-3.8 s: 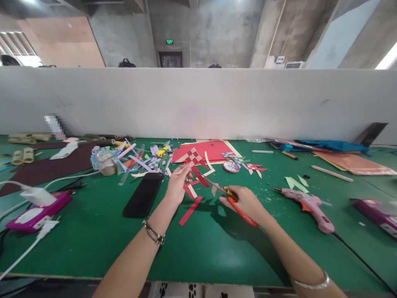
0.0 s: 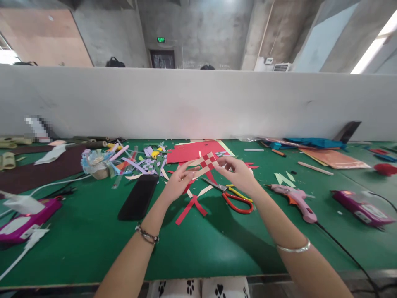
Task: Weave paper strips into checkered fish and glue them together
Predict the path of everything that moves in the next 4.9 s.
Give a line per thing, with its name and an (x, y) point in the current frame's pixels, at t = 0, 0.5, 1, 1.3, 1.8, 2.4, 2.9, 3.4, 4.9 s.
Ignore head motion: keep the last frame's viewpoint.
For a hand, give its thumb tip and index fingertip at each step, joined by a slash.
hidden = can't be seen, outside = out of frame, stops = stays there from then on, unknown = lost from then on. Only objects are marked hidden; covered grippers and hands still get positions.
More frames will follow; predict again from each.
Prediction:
red and cream woven paper fish: (208, 161) (225, 156) (237, 143) (228, 150) (232, 170) (206, 197) (200, 205) (202, 208) (204, 210)
left hand: (195, 173)/(196, 162) (199, 212)/(199, 192) (182, 194)/(184, 200) (210, 208)/(212, 191) (193, 205)/(196, 191) (198, 210)/(203, 188) (198, 206)/(193, 208) (202, 211)/(194, 216) (197, 212)/(197, 213)
right hand: (215, 166)/(215, 166) (231, 153)/(228, 158) (245, 145)/(242, 148) (236, 151)/(234, 156) (238, 170)/(238, 176) (214, 199)/(214, 207) (206, 204)/(207, 204) (231, 167)/(225, 168) (221, 162)/(221, 160)

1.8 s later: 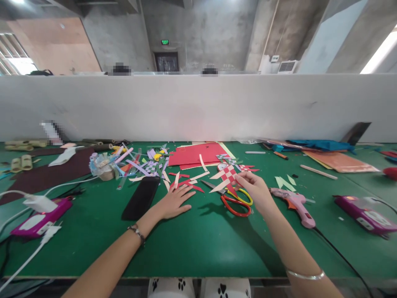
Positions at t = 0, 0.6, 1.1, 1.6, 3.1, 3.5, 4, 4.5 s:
red and cream woven paper fish: (228, 175) (204, 200) (198, 207) (200, 211) stops
left hand: (192, 207)/(195, 193) (196, 212)/(201, 190) (195, 209)/(191, 210) (199, 214)/(192, 218) (195, 214)/(196, 215) (195, 209)/(197, 210) (197, 199)/(195, 192) (196, 198)/(197, 199)
right hand: (233, 175)/(235, 180) (211, 202)/(211, 210) (203, 207)/(205, 207) (229, 171)/(225, 171) (221, 165)/(221, 163) (220, 163)/(221, 165) (198, 193)/(199, 192) (196, 199)/(198, 198)

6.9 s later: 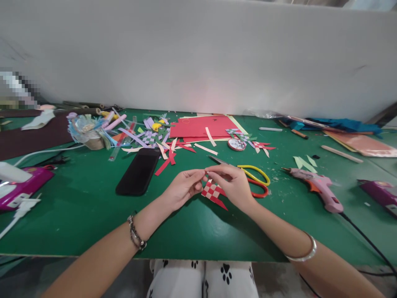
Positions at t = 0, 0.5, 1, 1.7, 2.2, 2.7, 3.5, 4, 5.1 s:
pink hot glue gun: (317, 182) (317, 182) (317, 182) (317, 182) (317, 182) (312, 178) (261, 146) (248, 157) (244, 159)
tiny googly eye: (205, 171) (205, 171) (201, 167) (199, 164) (201, 166) (199, 167) (197, 163) (200, 165) (201, 167)
left hand: (207, 171)/(205, 181) (208, 172)/(205, 178) (205, 168)/(202, 171) (203, 167)/(202, 166) (202, 165)/(200, 168) (201, 167)/(200, 170) (197, 163)/(196, 165) (201, 165)/(200, 168) (204, 167)/(201, 170)
right hand: (209, 173)/(204, 173) (211, 176)/(201, 172) (208, 179)/(199, 167) (207, 184)/(198, 165) (317, 177)/(319, 178) (304, 185)/(313, 190) (246, 158)/(265, 158) (238, 169)/(255, 167) (238, 170)/(253, 168)

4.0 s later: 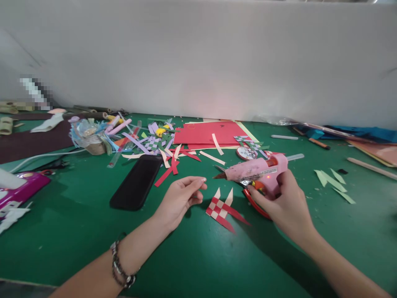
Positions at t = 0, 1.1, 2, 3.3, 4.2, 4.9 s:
pink hot glue gun: (263, 171) (256, 175) (255, 175) (285, 169) (346, 180) (346, 180)
tiny googly eye: (205, 179) (207, 181) (207, 181) (209, 192) (211, 209) (211, 209)
left hand: (207, 180)/(205, 182) (209, 182)/(207, 185) (208, 182)/(207, 186) (209, 191)/(210, 195) (202, 211)/(204, 216) (202, 212)/(207, 212)
right hand: (250, 186)/(272, 185) (251, 187)/(270, 187) (251, 188)/(269, 186) (263, 180)/(286, 179) (305, 187)/(326, 178) (305, 187)/(326, 178)

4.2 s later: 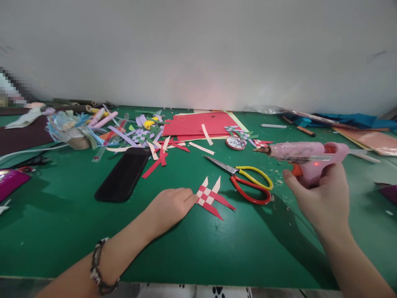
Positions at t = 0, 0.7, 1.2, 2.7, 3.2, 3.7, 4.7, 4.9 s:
red and cream woven paper fish: (206, 197) (206, 197) (206, 197) (206, 197) (206, 197) (206, 197) (203, 164) (189, 150)
pink hot glue gun: (310, 156) (311, 155) (311, 155) (337, 155) (334, 175) (329, 175) (334, 175) (327, 161)
left hand: (189, 199)/(192, 203) (188, 200)/(194, 200) (184, 201)/(197, 196) (182, 202)/(200, 196) (189, 209)/(197, 205) (209, 210)/(198, 189) (210, 173)/(204, 170) (190, 150)/(185, 154)
right hand: (285, 170)/(305, 160) (285, 170)/(305, 160) (286, 170)/(308, 164) (311, 167)/(339, 169) (314, 185)/(331, 187) (311, 184)/(325, 184) (315, 185)/(328, 185) unknown

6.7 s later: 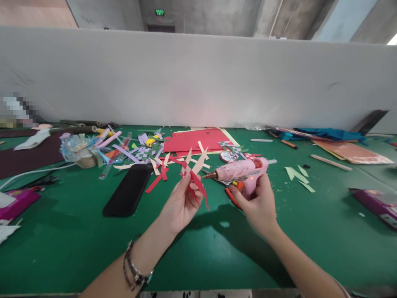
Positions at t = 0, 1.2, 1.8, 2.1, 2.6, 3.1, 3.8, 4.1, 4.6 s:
left hand: (190, 172)/(190, 176) (195, 171)/(192, 181) (195, 172)/(193, 182) (196, 172)/(194, 182) (195, 175)/(192, 185) (195, 175)/(194, 185) (196, 176)/(195, 182) (198, 176)/(194, 184) (196, 175)/(192, 184)

